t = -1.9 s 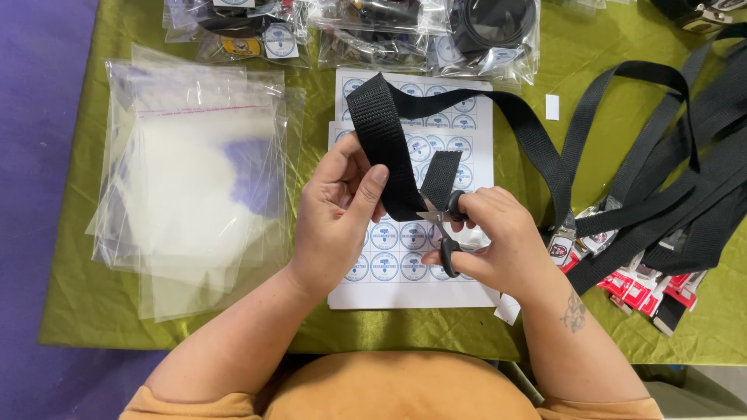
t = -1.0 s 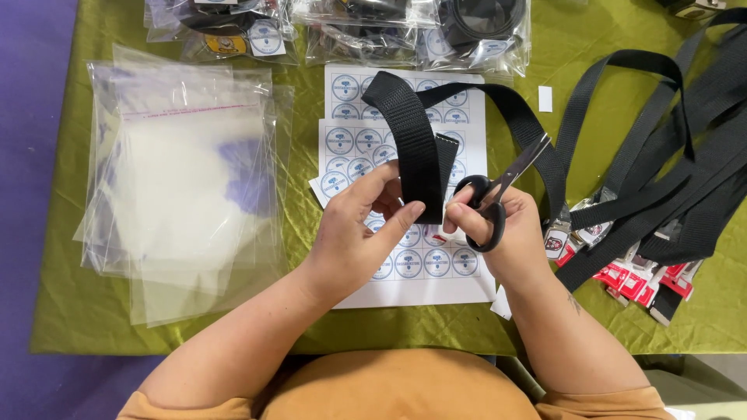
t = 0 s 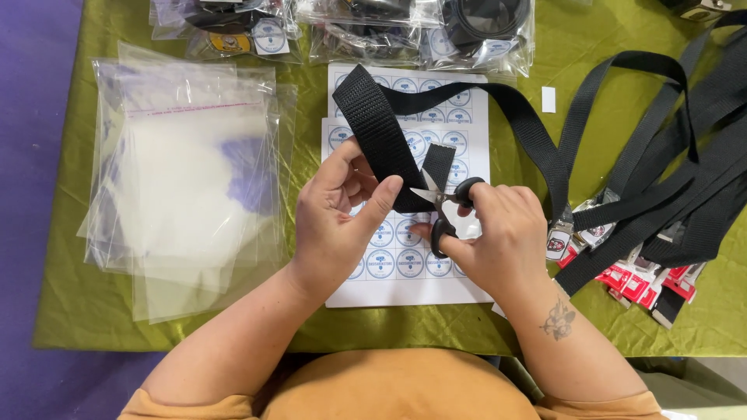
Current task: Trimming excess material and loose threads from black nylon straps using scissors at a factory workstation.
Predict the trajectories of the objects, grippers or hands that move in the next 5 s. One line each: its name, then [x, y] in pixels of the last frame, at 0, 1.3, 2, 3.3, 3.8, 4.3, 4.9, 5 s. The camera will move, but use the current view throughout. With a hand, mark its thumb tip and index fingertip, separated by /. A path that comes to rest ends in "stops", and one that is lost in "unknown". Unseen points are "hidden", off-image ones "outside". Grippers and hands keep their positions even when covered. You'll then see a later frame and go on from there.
black nylon belt strap: [378, 128] [396, 146] [393, 136] [405, 136] [409, 137] [394, 139] [395, 141] [401, 142]
black-handled scissors: [445, 204] [464, 210] [443, 211] [460, 199] [454, 207] [452, 214] [471, 215] [486, 206]
left hand: [391, 183]/[379, 150] [390, 177]/[389, 150] [387, 183]/[379, 139] [395, 189]/[382, 130] [405, 193]/[393, 133] [392, 193]/[374, 140] [396, 197]/[375, 147] [404, 199]/[385, 147]
right hand: [428, 225]/[469, 210] [432, 218]/[439, 207] [417, 241]/[449, 224] [427, 229]/[463, 185] [432, 227]/[458, 220] [422, 249]/[450, 226] [433, 230]/[454, 228] [448, 219]/[460, 204]

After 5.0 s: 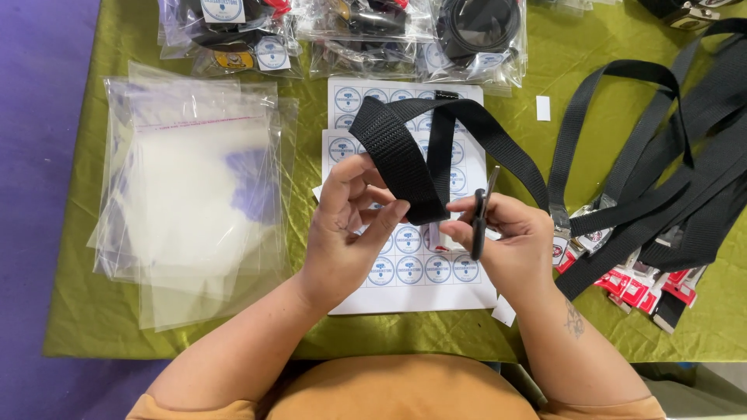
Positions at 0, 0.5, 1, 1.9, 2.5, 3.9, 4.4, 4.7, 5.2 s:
black nylon belt strap: [396, 152] [379, 150] [386, 154] [397, 155] [401, 157] [377, 153] [377, 154] [385, 153] [416, 156]
black-handled scissors: [481, 212] [464, 203] [459, 201] [451, 220] [476, 214] [449, 220] [480, 206] [480, 203] [484, 220]
left hand: [400, 206]/[381, 157] [377, 181]/[363, 145] [395, 198]/[377, 159] [401, 205]/[396, 175] [405, 210]/[396, 180] [380, 187]/[360, 149] [383, 187]/[362, 149] [390, 191]/[370, 149] [418, 227]/[396, 147]
right hand: [444, 225]/[455, 211] [441, 210]/[465, 190] [447, 205]/[474, 189] [426, 251]/[453, 232] [440, 227]/[448, 223] [424, 255]/[452, 238] [444, 226]/[457, 230] [442, 226]/[448, 202] [445, 239]/[453, 227]

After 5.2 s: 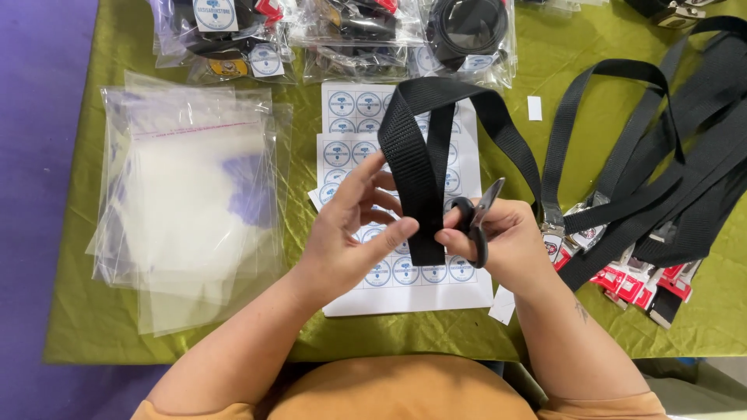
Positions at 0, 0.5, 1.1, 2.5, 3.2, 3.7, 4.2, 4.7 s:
black nylon belt strap: [407, 157] [402, 162] [371, 161] [374, 164] [377, 165] [369, 165] [369, 163] [365, 168]
black-handled scissors: [476, 219] [466, 213] [447, 224] [452, 210] [460, 211] [450, 214] [453, 210] [428, 239]
left hand: [410, 227]/[386, 149] [394, 214]/[374, 151] [363, 195]/[325, 132] [372, 195]/[342, 128] [374, 194]/[344, 130] [371, 191]/[331, 132] [370, 189]/[328, 131] [359, 182]/[343, 127]
right hand: [438, 239]/[446, 227] [430, 239]/[435, 219] [419, 241]/[428, 223] [423, 228]/[451, 188] [432, 219]/[458, 205] [426, 220]/[474, 207] [426, 220]/[484, 226] [406, 251]/[427, 254]

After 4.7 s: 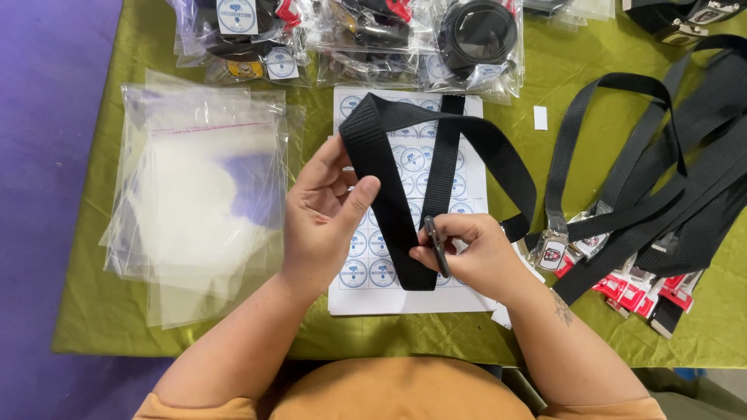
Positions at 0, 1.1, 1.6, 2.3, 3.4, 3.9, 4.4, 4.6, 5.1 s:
black nylon belt strap: [377, 169] [512, 115] [481, 258] [467, 270] [586, 143] [462, 102] [540, 132] [541, 132] [513, 117]
black-handled scissors: [435, 241] [584, 148] [547, 255] [471, 330] [624, 203] [497, 174] [522, 169] stops
left hand: [373, 181]/[358, 129] [525, 116]/[598, 15] [467, 323]/[471, 222] [464, 246]/[469, 124] [562, 217]/outside [451, 148]/outside [519, 181]/[520, 2] [522, 183]/[521, 5] [501, 148]/outside
right hand: [413, 252]/[434, 255] [533, 157]/[521, 147] [493, 272]/[503, 251] [434, 340]/[443, 335] [550, 216]/[577, 149] [460, 212]/[495, 116] [476, 223]/[506, 153] [480, 211]/[507, 164] [489, 187]/[495, 160]

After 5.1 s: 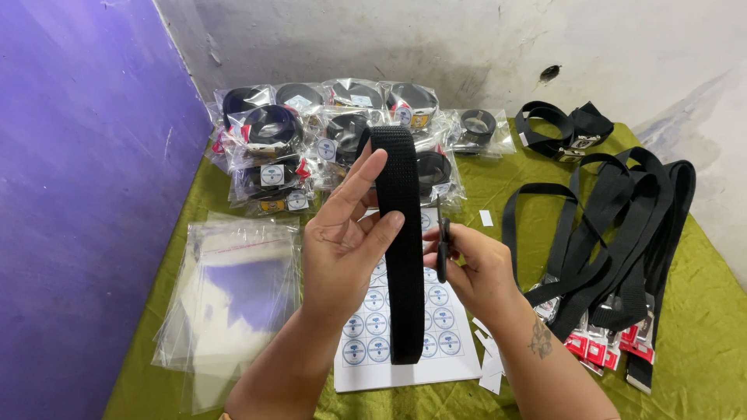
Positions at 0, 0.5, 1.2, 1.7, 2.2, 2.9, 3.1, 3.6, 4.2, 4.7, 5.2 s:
black nylon belt strap: [402, 204] [429, 219] [418, 224] [420, 245] [414, 217] [426, 230] [429, 230] [424, 229] [432, 228] [428, 235] [406, 231]
black-handled scissors: [442, 241] [454, 230] [455, 254] [457, 277] [475, 225] [450, 255] [454, 253] [453, 240] [453, 238] [460, 248] [477, 217]
left hand: [400, 217]/[379, 157] [425, 237]/[415, 180] [406, 213]/[380, 153] [412, 226]/[415, 165] [403, 216]/[376, 148] [418, 243]/[403, 160] [422, 245]/[410, 164] [417, 242]/[411, 168] [425, 245]/[422, 174] [413, 220]/[385, 147] [389, 215]/[365, 151]
right hand: [427, 253]/[427, 237] [430, 250]/[444, 221] [417, 269]/[433, 271] [428, 296]/[432, 289] [449, 244]/[445, 233] [432, 285]/[419, 252] [435, 276]/[432, 266] [422, 269]/[446, 239] [426, 258]/[453, 260] [427, 263]/[433, 264] [478, 226]/[479, 216]

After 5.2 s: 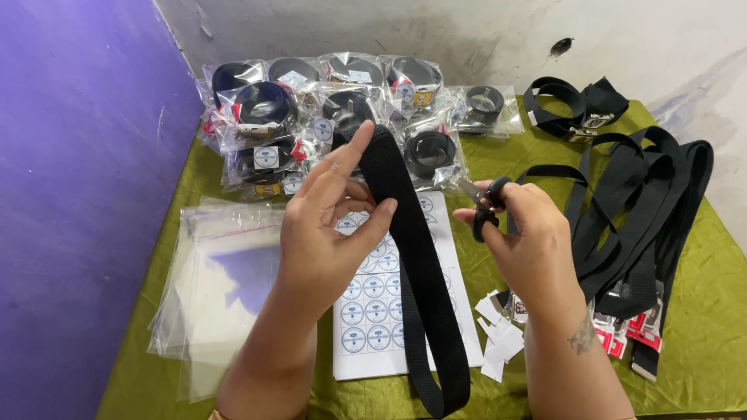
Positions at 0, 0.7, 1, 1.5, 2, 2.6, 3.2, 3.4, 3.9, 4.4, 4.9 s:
black nylon belt strap: [409, 222] [426, 229] [429, 228] [433, 228] [433, 229] [435, 236] [442, 242] [434, 240] [413, 237] [425, 237] [412, 233]
black-handled scissors: [484, 204] [480, 221] [457, 251] [459, 249] [459, 252] [502, 221] [505, 212] [506, 210] [447, 258] [450, 252] [454, 246]
left hand: [390, 204]/[363, 133] [418, 235]/[401, 151] [419, 233]/[403, 152] [424, 236]/[415, 158] [423, 237]/[413, 158] [429, 242]/[419, 156] [434, 237]/[433, 164] [425, 229]/[413, 155] [402, 223]/[383, 142] [413, 226]/[399, 152] [392, 200]/[363, 128]
right hand: [485, 213]/[487, 204] [446, 241]/[456, 215] [438, 280]/[436, 254] [443, 273]/[439, 268] [445, 279]/[422, 248] [453, 233]/[457, 221] [461, 215]/[466, 224] [464, 212]/[464, 223] [439, 291]/[429, 269] [429, 273]/[441, 278] [420, 268]/[437, 267]

